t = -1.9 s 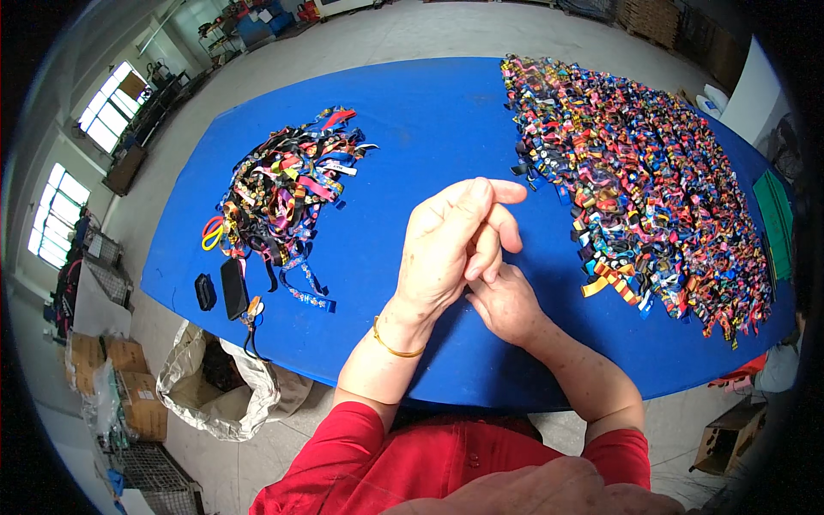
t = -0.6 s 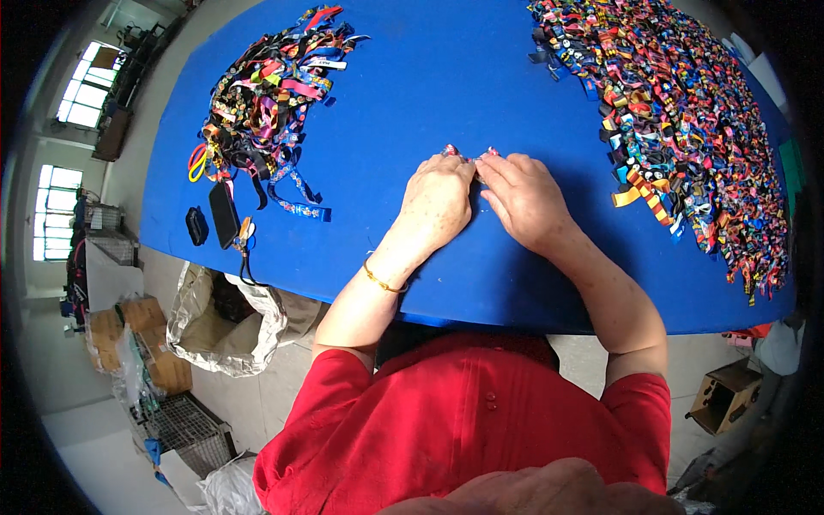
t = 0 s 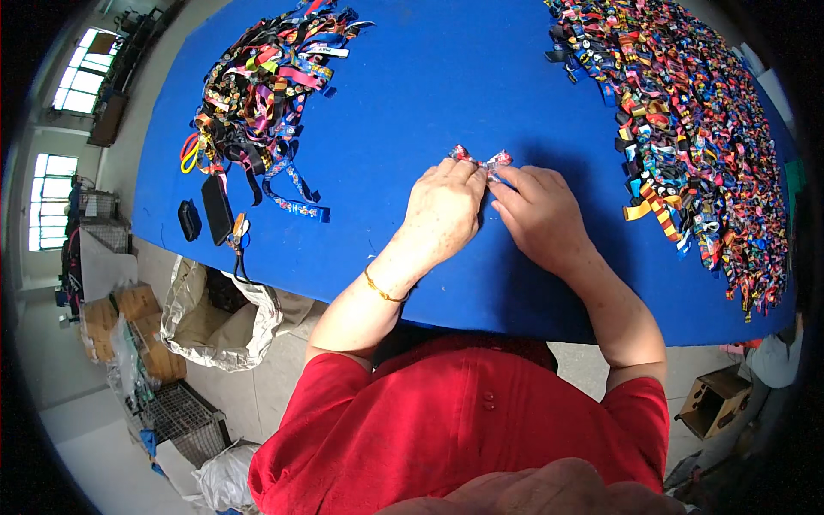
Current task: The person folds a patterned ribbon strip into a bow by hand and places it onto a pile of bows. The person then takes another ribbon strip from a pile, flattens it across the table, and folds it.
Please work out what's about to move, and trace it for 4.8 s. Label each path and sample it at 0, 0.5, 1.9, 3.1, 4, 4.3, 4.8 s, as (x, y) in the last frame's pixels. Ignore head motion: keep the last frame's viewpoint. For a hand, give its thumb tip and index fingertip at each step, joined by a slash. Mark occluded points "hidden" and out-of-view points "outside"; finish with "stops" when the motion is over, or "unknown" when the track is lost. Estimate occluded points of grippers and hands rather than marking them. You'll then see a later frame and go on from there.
pink and gray patterned ribbon bow: (484, 166) (484, 171) (488, 171) (488, 169) (504, 168) (504, 170) (495, 169)
left hand: (471, 194)/(481, 172) (470, 196)/(480, 174) (474, 196)/(483, 172) (483, 184)/(481, 170) (492, 163)/(472, 134) (502, 177)/(495, 166) (493, 171)/(487, 163)
right hand: (501, 208)/(499, 184) (507, 223)/(512, 208) (509, 230)/(518, 223) (521, 168)/(526, 159) (522, 159)/(523, 149) (521, 162)/(522, 152) (506, 180)/(513, 170)

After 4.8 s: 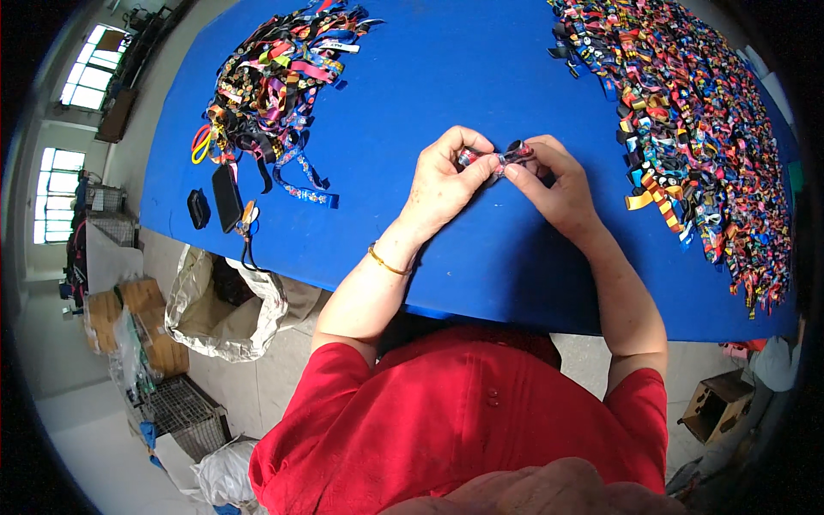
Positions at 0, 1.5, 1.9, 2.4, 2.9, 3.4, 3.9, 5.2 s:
pink and gray patterned ribbon bow: (500, 158) (503, 158) (485, 146) (491, 154) (504, 169) (518, 152) (528, 147) (502, 165)
left hand: (498, 160)/(492, 152) (500, 163)/(494, 167) (482, 150)/(485, 154) (487, 157)/(488, 162) (502, 171)/(499, 177) (498, 179)/(509, 154) (500, 202)/(521, 150) (497, 170)/(504, 173)
right hand: (510, 169)/(517, 160) (509, 172)/(508, 171) (499, 185)/(498, 181) (501, 175)/(503, 183) (510, 170)/(515, 186) (534, 148)/(527, 163) (540, 145)/(539, 161) (513, 166)/(509, 186)

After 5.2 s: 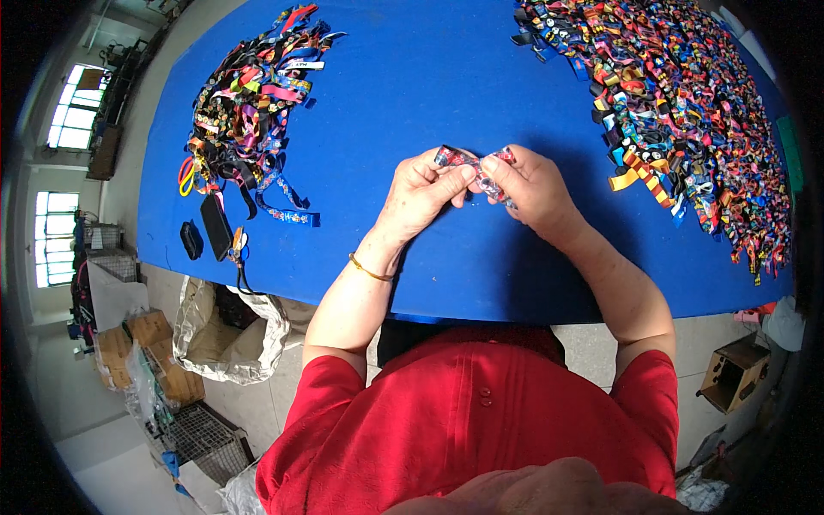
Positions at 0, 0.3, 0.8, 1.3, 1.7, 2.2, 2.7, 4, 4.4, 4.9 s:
left hand: (470, 169)/(478, 171) (472, 168)/(476, 170) (470, 165)/(473, 169) (467, 161)/(468, 167) (459, 154)/(460, 164) (474, 173)/(474, 175) (473, 171)/(475, 174) (475, 179)/(472, 182) (471, 177)/(467, 183) (467, 169)/(467, 173)
right hand: (486, 163)/(485, 183) (487, 160)/(482, 180) (479, 171)/(479, 174) (474, 179)/(479, 191) (470, 194)/(482, 201) (479, 176)/(486, 181) (487, 167)/(491, 173) (485, 174)/(492, 175) (481, 178)/(486, 179) (471, 183)/(474, 172)

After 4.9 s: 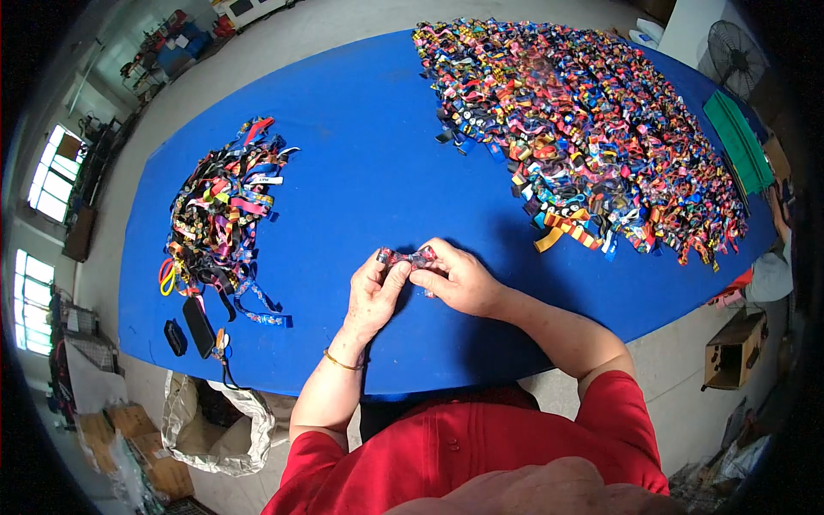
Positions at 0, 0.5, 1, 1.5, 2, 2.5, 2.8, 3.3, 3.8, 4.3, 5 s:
pink and gray patterned ribbon bow: (407, 259) (403, 258) (408, 263) (407, 262) (406, 259) (408, 258) (411, 258) (427, 254) (468, 196) (481, 144) (485, 144)
left hand: (409, 264)/(409, 268) (406, 264)/(405, 266) (407, 267)/(407, 268) (406, 268)/(406, 268) (407, 265)/(406, 266) (407, 267)/(408, 266) (411, 264)/(409, 268) (418, 269)/(417, 259) (415, 265)/(414, 252) (420, 265)/(418, 254) (421, 267)/(421, 258)
right hand: (413, 276)/(415, 266) (414, 266)/(411, 267) (417, 266)/(423, 271) (417, 268)/(421, 268) (413, 265)/(421, 269) (418, 260)/(421, 260) (420, 264)/(422, 259) (433, 256)/(436, 248) (479, 192)/(480, 189) (494, 138)/(495, 131) (496, 136)/(499, 131)

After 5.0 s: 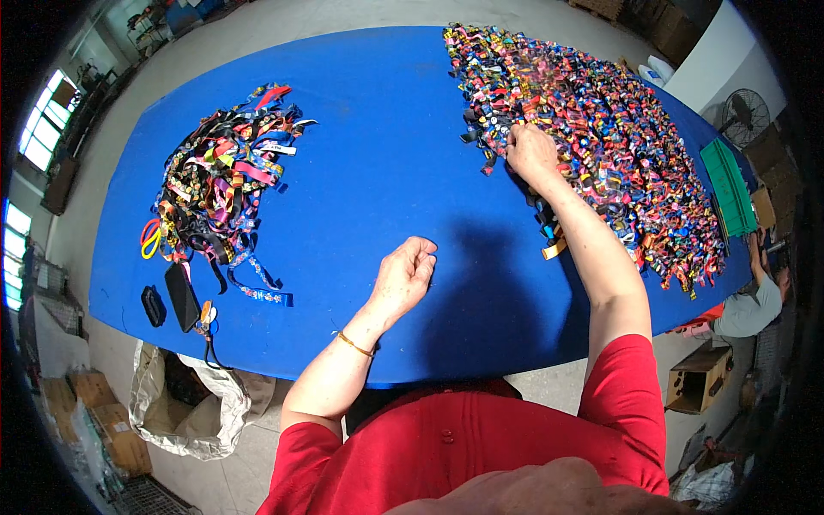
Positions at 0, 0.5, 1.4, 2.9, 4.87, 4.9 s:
right hand: (512, 145)/(515, 141) (506, 155)/(509, 150) (515, 150)/(518, 142) (498, 151)/(501, 152) (495, 150)/(496, 145) (494, 151)/(497, 145)

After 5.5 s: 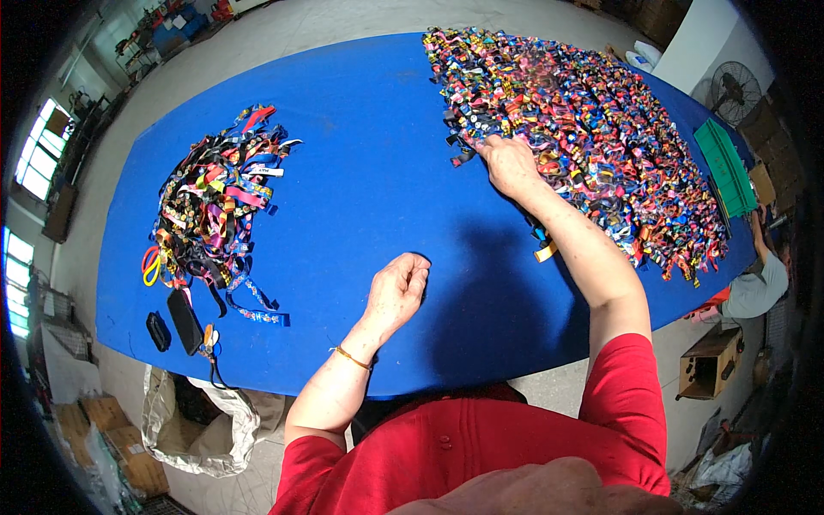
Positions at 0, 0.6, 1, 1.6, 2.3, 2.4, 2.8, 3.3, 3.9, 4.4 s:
left hand: (423, 271)/(423, 268) (423, 271)/(424, 268) (422, 271)/(423, 267) (423, 273)/(425, 270) (425, 276)/(427, 271) (427, 276)/(429, 271) (431, 269)/(431, 264) (438, 258)/(437, 258) (403, 253)/(399, 245) (231, 214)/(223, 201)
right hand: (487, 157)/(485, 153) (489, 155)/(484, 151) (493, 154)/(489, 149) (490, 106)/(476, 91) (483, 103)/(475, 93) (486, 104)/(474, 92) (484, 114)/(462, 92) (459, 246)/(432, 228) (450, 242)/(429, 226) (450, 248)/(430, 234)

